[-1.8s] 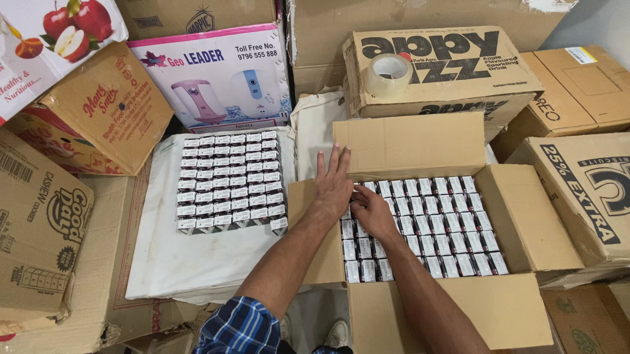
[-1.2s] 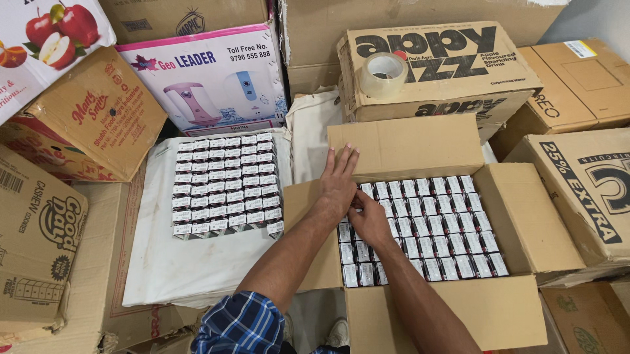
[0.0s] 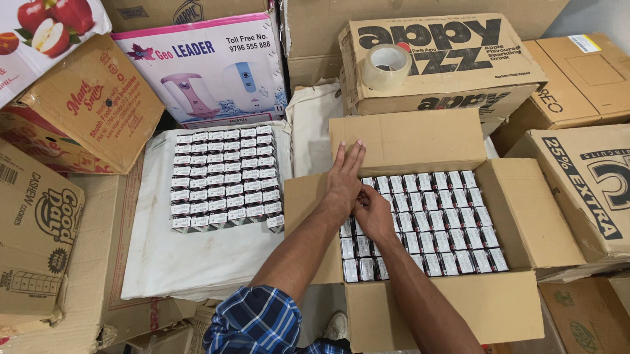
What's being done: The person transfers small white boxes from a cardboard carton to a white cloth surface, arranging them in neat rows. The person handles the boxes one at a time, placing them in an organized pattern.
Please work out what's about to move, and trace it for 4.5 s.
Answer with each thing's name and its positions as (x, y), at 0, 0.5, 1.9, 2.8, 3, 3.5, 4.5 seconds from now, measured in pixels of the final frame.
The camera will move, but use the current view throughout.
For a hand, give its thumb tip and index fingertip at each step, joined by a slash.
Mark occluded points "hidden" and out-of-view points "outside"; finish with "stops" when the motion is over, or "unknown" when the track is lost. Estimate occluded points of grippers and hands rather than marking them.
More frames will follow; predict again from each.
small white box: hidden hidden (347, 168) (246, 205) (245, 217) (254, 224) (257, 225)
left hand: (353, 187)/(354, 170) (357, 189)/(360, 171) (345, 183)/(337, 164) (227, 218)/(226, 188) (229, 227)/(234, 204) (240, 233)/(244, 219) (240, 214)/(246, 183)
right hand: (355, 200)/(351, 188) (350, 203)/(350, 185) (342, 181)/(357, 164) (245, 218)/(242, 193) (246, 229)/(243, 211) (254, 233)/(252, 218) (250, 221)/(252, 182)

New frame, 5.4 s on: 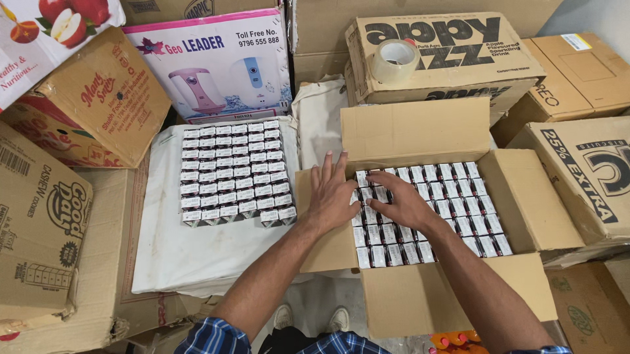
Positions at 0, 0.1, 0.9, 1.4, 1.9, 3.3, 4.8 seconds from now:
small white box: hidden hidden hidden (357, 178) (292, 176) (247, 220) (250, 222)
left hand: (359, 204)/(357, 189) (360, 205)/(354, 192) (360, 205)/(351, 193) (347, 201)/(344, 166) (283, 193)/(274, 171) (242, 227)/(238, 220) (363, 219)/(364, 215)
right hand: (370, 202)/(366, 177) (367, 203)/(361, 188) (359, 203)/(357, 191) (355, 192)/(360, 166) (281, 188)/(287, 164) (246, 221)/(239, 204) (375, 221)/(367, 199)

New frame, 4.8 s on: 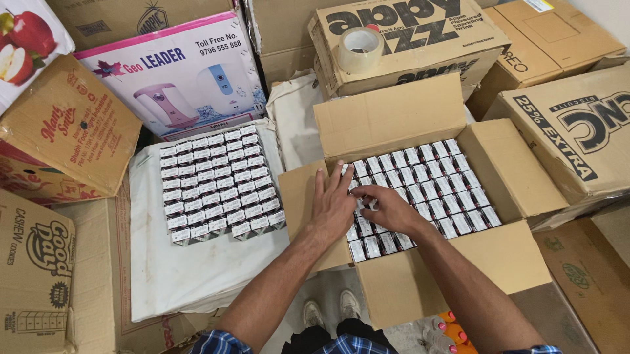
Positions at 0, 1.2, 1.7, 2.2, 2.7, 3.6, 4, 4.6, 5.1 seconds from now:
small white box: hidden hidden (348, 192) (299, 180) (237, 212) (220, 240) stops
left hand: (351, 212)/(352, 207) (353, 210)/(351, 195) (350, 208)/(343, 194) (301, 197)/(298, 165) (236, 235)/(222, 195) (212, 252)/(208, 238) (210, 252)/(198, 238) (192, 249)/(194, 218) (241, 232)/(244, 187)
right hand: (363, 211)/(352, 191) (360, 214)/(349, 193) (350, 208)/(343, 179) (300, 197)/(299, 165) (238, 223)/(228, 202) (219, 248)/(214, 235) (221, 250)/(216, 238) (209, 261)/(201, 222) (269, 219)/(263, 174)

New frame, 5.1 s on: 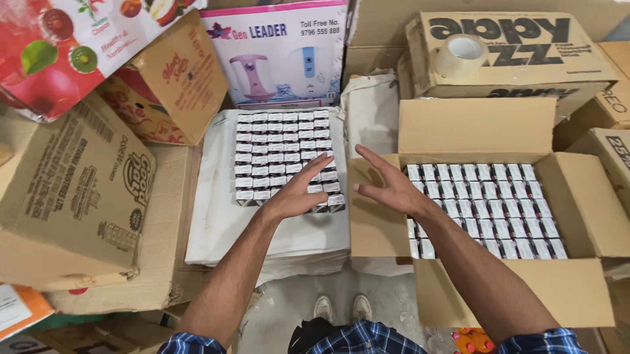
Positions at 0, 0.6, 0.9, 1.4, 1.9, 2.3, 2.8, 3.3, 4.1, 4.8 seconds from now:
small white box: hidden hidden hidden hidden hidden (419, 217) (418, 182) (339, 172) (258, 191) (263, 207)
left hand: (324, 197)/(334, 157) (422, 212)/(431, 185) (423, 228)/(420, 218) (423, 235)/(414, 223) (423, 235)/(415, 214) (430, 231)/(415, 208) (437, 198)/(413, 183) (334, 188)/(337, 154) (251, 203)/(246, 183) (260, 213)/(254, 205)
right hand: (356, 190)/(356, 149) (442, 208)/(436, 180) (433, 234)/(423, 224) (428, 235)/(420, 218) (428, 235)/(419, 220) (426, 227)/(420, 210) (426, 203)/(426, 174) (345, 195)/(344, 157) (260, 200)/(256, 180) (261, 215)/(259, 200)

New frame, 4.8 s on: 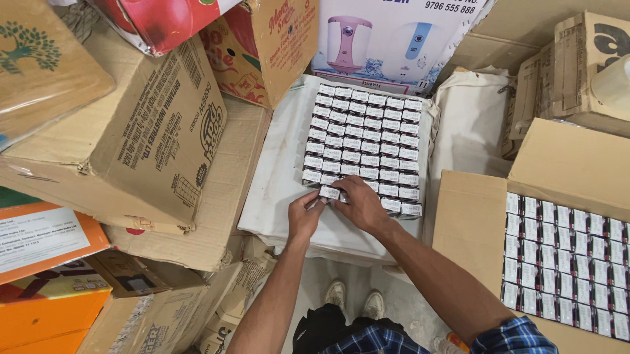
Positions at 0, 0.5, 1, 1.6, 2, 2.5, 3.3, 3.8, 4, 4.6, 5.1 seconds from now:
small white box: hidden hidden hidden hidden hidden hidden hidden hidden hidden (539, 232) (453, 199)
left hand: (328, 199)/(322, 189) (323, 202)/(319, 192) (346, 202)/(354, 164) (457, 205)/(476, 165) (531, 250)/(547, 235) (525, 289)/(517, 282) (512, 296)/(509, 278) (510, 295)/(511, 274) (517, 298)/(517, 276) (543, 246)/(528, 227) (466, 221)/(453, 183)
right hand: (332, 204)/(332, 186) (349, 209)/(340, 193) (385, 205)/(380, 167) (518, 213)/(516, 172) (577, 260)/(567, 226) (525, 293)/(515, 283) (503, 285)/(507, 279) (509, 287)/(517, 282) (519, 283)/(530, 286) (534, 255)/(545, 213) (449, 222)/(455, 181)

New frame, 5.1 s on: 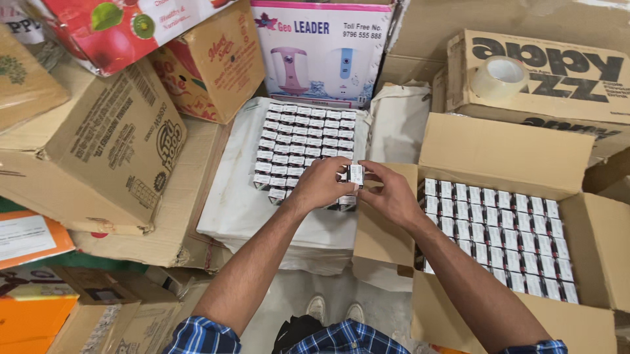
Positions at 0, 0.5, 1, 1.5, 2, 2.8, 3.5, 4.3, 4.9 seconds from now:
small white box: (354, 174) (288, 180) (259, 190) (252, 187) (255, 193) (260, 194) (255, 194) (260, 194) (260, 194)
left hand: (359, 187)/(352, 161) (281, 196)/(280, 166) (248, 192)/(248, 180) (242, 185)/(243, 184) (241, 185)/(242, 187) (261, 194)/(256, 189) (254, 190)/(246, 185) (322, 177)/(321, 146) (418, 183)/(424, 152)
right hand: (356, 195)/(359, 161) (292, 196)/(287, 165) (258, 204)/(256, 179) (239, 192)/(253, 185) (262, 200)/(254, 186) (266, 201)/(260, 189) (263, 201)/(256, 187) (357, 182)/(358, 149) (449, 200)/(457, 170)

